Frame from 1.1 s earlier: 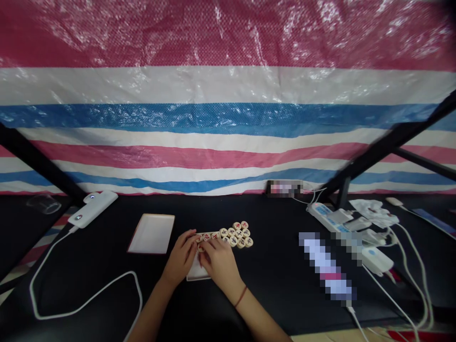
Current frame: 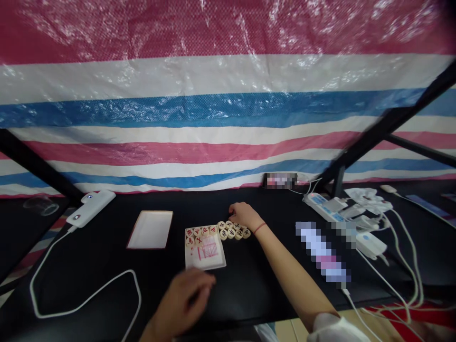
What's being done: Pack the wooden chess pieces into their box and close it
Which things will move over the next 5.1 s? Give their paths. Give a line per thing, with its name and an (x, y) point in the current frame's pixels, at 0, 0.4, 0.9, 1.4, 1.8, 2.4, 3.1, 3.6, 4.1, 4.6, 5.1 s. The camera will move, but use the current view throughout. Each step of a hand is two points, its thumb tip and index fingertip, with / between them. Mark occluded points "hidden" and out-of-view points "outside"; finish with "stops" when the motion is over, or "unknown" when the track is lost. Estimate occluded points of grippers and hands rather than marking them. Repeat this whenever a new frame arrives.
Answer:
round wooden piece, red character: (234, 216) (234, 216) (232, 216) (220, 223) (214, 230) (223, 230) (208, 237) stops
round wooden piece, red character: (242, 217) (242, 217) (242, 217) (242, 217) (242, 217) (242, 217) (242, 217) (241, 214) (239, 212) (218, 230) (227, 230)
right hand: (233, 218)/(229, 214) (232, 220)/(230, 215) (232, 220)/(230, 215) (216, 220)/(216, 217) (210, 233)/(209, 227) (221, 237)/(219, 233) (212, 246)/(208, 239) (237, 210)/(242, 208) (239, 213)/(241, 213) (215, 232)/(216, 228) (225, 232)/(225, 229)

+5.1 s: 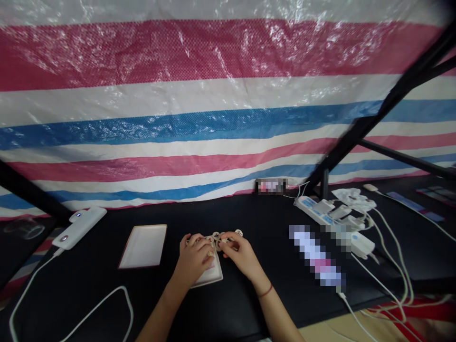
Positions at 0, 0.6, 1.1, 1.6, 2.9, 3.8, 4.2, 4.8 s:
round wooden piece, red character: (222, 241) (219, 246) (210, 250) (204, 244) stops
round wooden piece, black character: (216, 235) (216, 235) (216, 235) (217, 234) (211, 224) (216, 232) (202, 236) (184, 260)
left hand: (210, 254)/(213, 254) (213, 257)/(213, 249) (201, 256)/(202, 236) (201, 255)/(204, 238) (187, 248)/(187, 237) (181, 265)/(186, 258) (179, 263)/(184, 260) (171, 260)/(177, 257)
right hand: (220, 243)/(221, 239) (218, 251)/(214, 241) (215, 257)/(210, 255) (225, 238)/(215, 234) (208, 227)/(204, 225) (215, 236)/(212, 234) (205, 239)/(200, 237) (190, 264)/(186, 266)

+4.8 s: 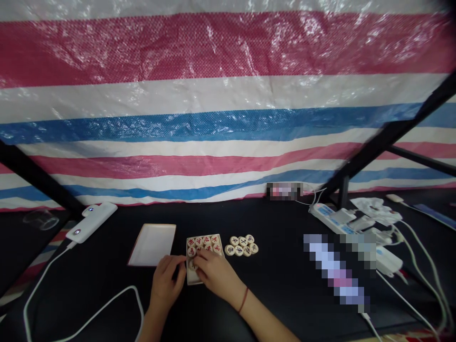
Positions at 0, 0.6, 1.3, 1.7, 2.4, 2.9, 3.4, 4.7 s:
round wooden piece, black character: (234, 240) (233, 239) (232, 237) (212, 243) (216, 249) (211, 259) (204, 263) (202, 260)
left hand: (180, 262)/(186, 260) (186, 263)/(192, 262) (194, 249)/(200, 249) (208, 260)/(210, 242) (200, 267)/(202, 269) (197, 266)/(206, 265) (189, 264)/(197, 263) (193, 260)/(198, 263)
right hand: (199, 268)/(195, 270) (228, 239)/(223, 240) (233, 239)/(230, 235) (209, 250)/(207, 242) (213, 254)/(213, 249) (209, 266)/(208, 260) (208, 270)/(202, 268) (239, 241)/(236, 237)

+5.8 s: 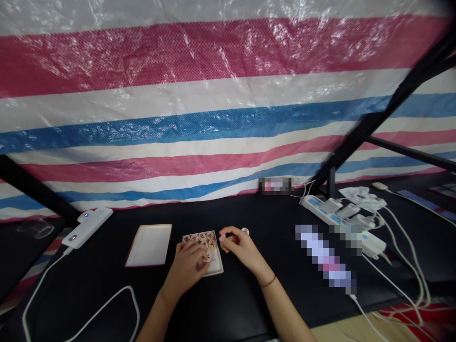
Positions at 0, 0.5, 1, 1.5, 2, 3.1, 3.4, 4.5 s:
open chess box: (202, 255) (202, 255) (202, 255) (202, 255) (202, 255) (202, 255) (202, 255) (200, 243)
round wooden piece, black character: (223, 238) (215, 251) (207, 254) hidden hidden hidden hidden (203, 243)
round wooden piece, black character: (245, 232) (245, 232) (245, 232) (244, 231) (242, 230) (226, 244) (217, 250) (211, 242)
left hand: (204, 261)/(206, 263) (202, 261)/(206, 260) (198, 259)/(205, 247) (202, 262)/(209, 260) (215, 272)/(226, 275) (215, 258)/(214, 259) (207, 256)/(205, 257) (203, 262)/(206, 259)
right hand: (219, 237)/(220, 235) (219, 259)/(211, 249) (211, 260)/(206, 258) (232, 230)/(232, 227) (242, 229)/(239, 223) (225, 248)/(224, 242) (220, 255)/(213, 250) (224, 242)/(220, 243)

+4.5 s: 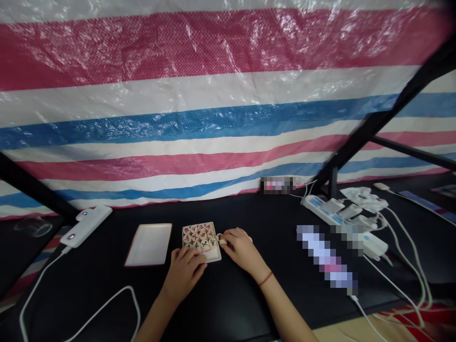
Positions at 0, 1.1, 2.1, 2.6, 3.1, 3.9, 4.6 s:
round wooden piece, black character: (222, 241) (220, 237) (189, 257) (188, 257) hidden hidden hidden
round wooden piece, black character: (234, 246) (234, 246) (234, 246) (233, 245) (232, 245) (215, 250) (212, 253)
left hand: (203, 262)/(206, 259) (185, 262)/(189, 258) (175, 268)/(182, 261) (176, 267)/(186, 260) (191, 252)/(199, 243) (196, 259)/(200, 256) (198, 261)/(198, 259)
right hand: (224, 242)/(221, 243) (227, 242)/(221, 238) (187, 266)/(187, 264) (217, 252)/(208, 250) (237, 248)/(226, 245) (214, 255)/(213, 247) (209, 259)/(208, 251)

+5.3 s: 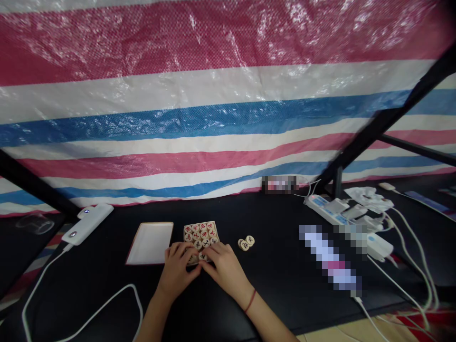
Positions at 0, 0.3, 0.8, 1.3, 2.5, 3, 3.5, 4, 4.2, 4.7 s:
round wooden piece, black character: (244, 245) (244, 245) (241, 244) (238, 243) (218, 249) (209, 253) (206, 254) hidden hidden hidden
round wooden piece, black character: (250, 240) (250, 240) (250, 240) (250, 240) (250, 240) (250, 240) (249, 240) (236, 243) (227, 246) (231, 245)
left hand: (196, 261)/(198, 255) (197, 261)/(198, 256) (198, 260)/(200, 250) (203, 249)/(207, 242) (207, 259)/(209, 257) (203, 260)/(207, 254) (205, 259)/(208, 258) (215, 257)/(218, 244) (219, 253)/(222, 242) (213, 255)/(218, 253)
right hand: (202, 262)/(202, 258) (205, 258)/(201, 256) (232, 248)/(222, 238) (239, 246)/(233, 240) (220, 255)/(216, 247) (212, 258)/(209, 261) (245, 239)/(243, 224) (231, 246)/(230, 238) (219, 250)/(220, 244) (227, 245)/(228, 241)

